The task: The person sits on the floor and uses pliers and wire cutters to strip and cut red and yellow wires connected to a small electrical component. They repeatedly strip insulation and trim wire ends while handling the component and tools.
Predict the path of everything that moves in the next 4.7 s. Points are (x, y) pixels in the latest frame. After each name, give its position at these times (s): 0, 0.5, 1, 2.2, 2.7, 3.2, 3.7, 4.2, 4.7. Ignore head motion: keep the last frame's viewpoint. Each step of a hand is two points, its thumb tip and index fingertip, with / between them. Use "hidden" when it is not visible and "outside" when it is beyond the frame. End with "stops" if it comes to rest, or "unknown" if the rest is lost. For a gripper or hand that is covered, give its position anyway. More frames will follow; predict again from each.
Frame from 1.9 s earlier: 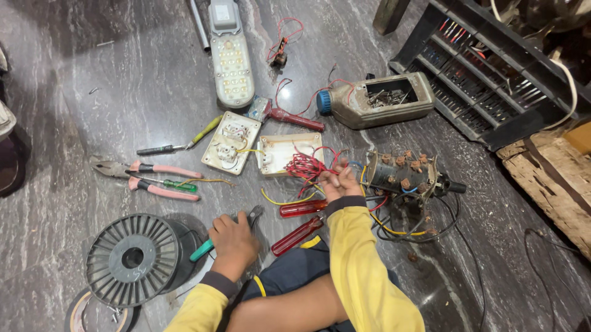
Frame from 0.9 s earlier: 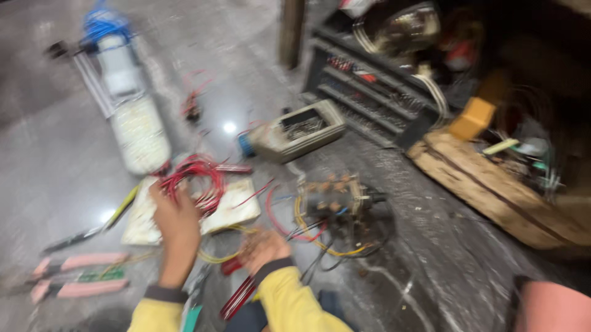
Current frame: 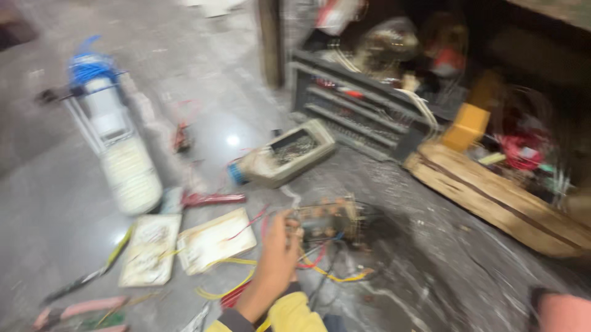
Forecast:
short red wire piece: (246, 227) (248, 224) (237, 275) (176, 298) (165, 321) (165, 309) (201, 285) (194, 276) (185, 275)
short black wire piece: hidden hidden hidden hidden hidden hidden hidden (169, 268) (146, 260)
left hand: (301, 230)/(294, 208) (228, 244)/(230, 231) (195, 302)/(203, 288) (185, 301)/(188, 281) (189, 296)/(190, 286) (193, 303)/(194, 295) (173, 280)/(173, 278) (148, 253)/(148, 254) (125, 237)/(126, 239)
right hand: (271, 247)/(256, 250) (271, 250)/(257, 255) (260, 246)/(254, 239) (203, 274)/(201, 261) (201, 282)/(201, 266) (211, 275)/(213, 269) (210, 269)/(208, 266) (202, 276)/(202, 272) (200, 289)/(199, 280)

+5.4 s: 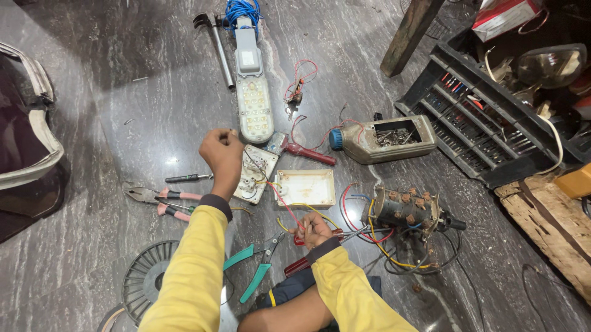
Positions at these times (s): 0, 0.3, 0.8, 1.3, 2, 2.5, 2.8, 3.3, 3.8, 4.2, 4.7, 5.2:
teal-handled wire stripper: (261, 256) (261, 256) (261, 256) (261, 256) (234, 269) (236, 257) (247, 240) (261, 225) (266, 227) (269, 227) (268, 229) (268, 216)
short red wire piece: (284, 203) (266, 223) (277, 212) (275, 209) (271, 205) stops
short black wire piece: (253, 162) (221, 121) (255, 170) (292, 197) (311, 205) (313, 215) (312, 213) (305, 213) (305, 214) (306, 215) (305, 216) (300, 220)
left hand: (235, 124)/(232, 127) (195, 96)/(195, 101) (242, 142)/(244, 141) (291, 188)/(295, 185) (281, 238)/(262, 217) (252, 273)/(240, 241) (261, 253)/(251, 236) (275, 239)/(269, 221) (279, 238)/(273, 223) (277, 240)/(271, 224) (269, 238)/(273, 227) (268, 245)/(277, 203)
right hand: (299, 219)/(300, 219) (297, 221)/(301, 218) (299, 211)/(300, 207) (294, 212)/(294, 198) (306, 211)/(300, 204) (302, 205)/(302, 208) (304, 205)/(303, 203) (297, 206)/(295, 202) (297, 206)/(297, 203) (297, 206)/(297, 204) (297, 206)/(297, 203) (290, 212)/(290, 208)

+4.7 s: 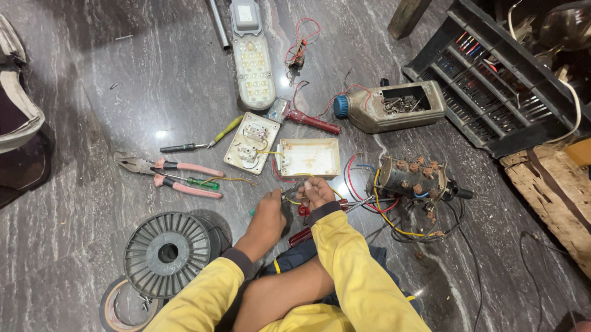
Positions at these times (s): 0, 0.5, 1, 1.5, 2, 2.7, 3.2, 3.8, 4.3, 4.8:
teal-handled wire stripper: (279, 198) (279, 184) (283, 201) (286, 202) (286, 197) (287, 202) (288, 199) (283, 198) (283, 195) (284, 192)
left hand: (274, 209)/(278, 197) (273, 216)/(282, 173) (292, 218)/(288, 187) (285, 213)/(287, 193) (286, 210)/(287, 189) (288, 211)/(288, 196) (290, 207)/(290, 193) (287, 202)/(286, 194) stops
right hand: (303, 176)/(303, 173) (296, 182)/(295, 178) (301, 182)/(299, 179) (301, 188)/(299, 186) (300, 186)/(300, 182) (305, 186)/(304, 185) (307, 189)/(304, 183) (303, 186)/(302, 183) stops

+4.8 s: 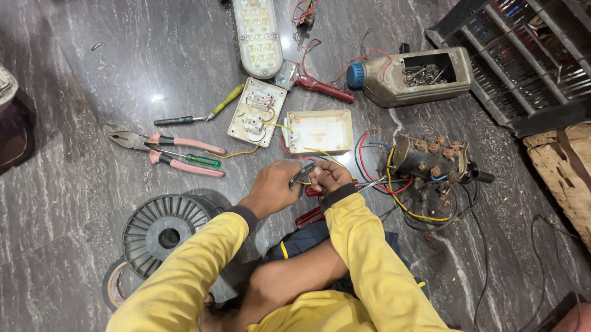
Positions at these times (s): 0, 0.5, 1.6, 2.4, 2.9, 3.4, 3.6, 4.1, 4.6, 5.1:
teal-handled wire stripper: (295, 179) (295, 178) (294, 176) (299, 178) (308, 181) (296, 181) (296, 179) (292, 182) (290, 181) (293, 176)
left hand: (295, 184)/(294, 176) (294, 182)/(294, 174) (299, 183)/(295, 174) (303, 183)/(300, 176) (310, 181)/(309, 170) (288, 197)/(285, 177) (283, 199)/(285, 174) (279, 201)/(279, 170) (279, 202)/(279, 176) (285, 202)/(279, 172)
right hand: (315, 165)/(313, 162) (310, 165)/(310, 157) (310, 156)/(307, 151) (314, 153)/(313, 149) (313, 161)/(310, 149) (318, 158)/(312, 153) (316, 159)/(309, 152) (312, 163)/(305, 156) (309, 165)/(305, 152) (319, 159)/(311, 155)

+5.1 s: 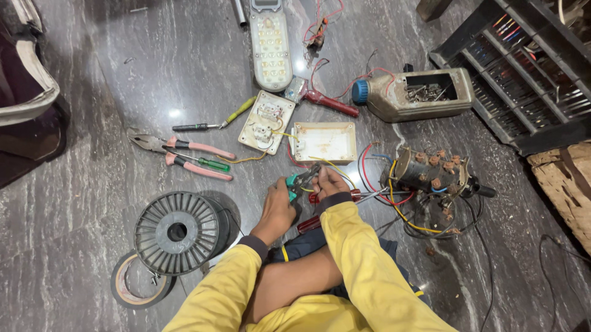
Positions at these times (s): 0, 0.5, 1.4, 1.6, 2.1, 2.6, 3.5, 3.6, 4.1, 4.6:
teal-handled wire stripper: (296, 182) (299, 182) (296, 179) (301, 173) (294, 167) (288, 167) (318, 191) (312, 190) (292, 185) (288, 174)
short black wire piece: (324, 174) (324, 173) (320, 168) (321, 164) (322, 158) (323, 153) (332, 170) (327, 167) (317, 168) (322, 163)
left hand: (288, 206)/(284, 177) (290, 208)/(289, 174) (292, 190)/(288, 185) (301, 178)/(295, 176) (296, 169)/(281, 174) (292, 173)/(274, 180) (327, 214)/(322, 171) (322, 208)/(319, 170) (298, 188)/(296, 162) (299, 179)/(292, 158)
right hand: (321, 165)/(314, 161) (322, 165)/(319, 164) (315, 166)/(314, 155) (305, 166)/(302, 155) (307, 162)/(297, 176) (318, 163)/(314, 169) (335, 154)/(319, 164) (330, 155)/(323, 155) (313, 166)/(316, 157) (319, 173)/(317, 158)

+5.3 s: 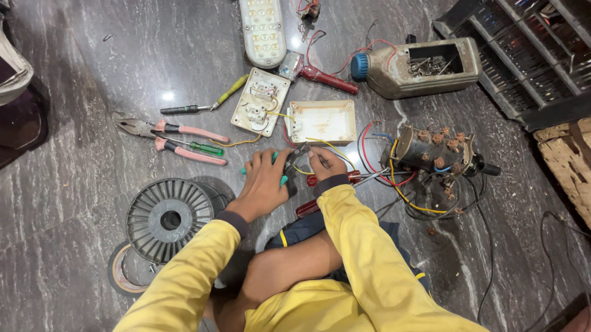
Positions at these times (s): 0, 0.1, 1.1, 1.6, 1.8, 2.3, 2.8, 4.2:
teal-handled wire stripper: (284, 168) (286, 168) (291, 170) (291, 172) (291, 173) (292, 172) (293, 169) (294, 174)
left hand: (283, 186)/(287, 150) (285, 188)/(288, 151) (291, 187)/(293, 151) (288, 191)/(291, 156) (288, 192)/(291, 157) (290, 191)/(292, 155) (288, 191)/(296, 153) (288, 194)/(293, 160)

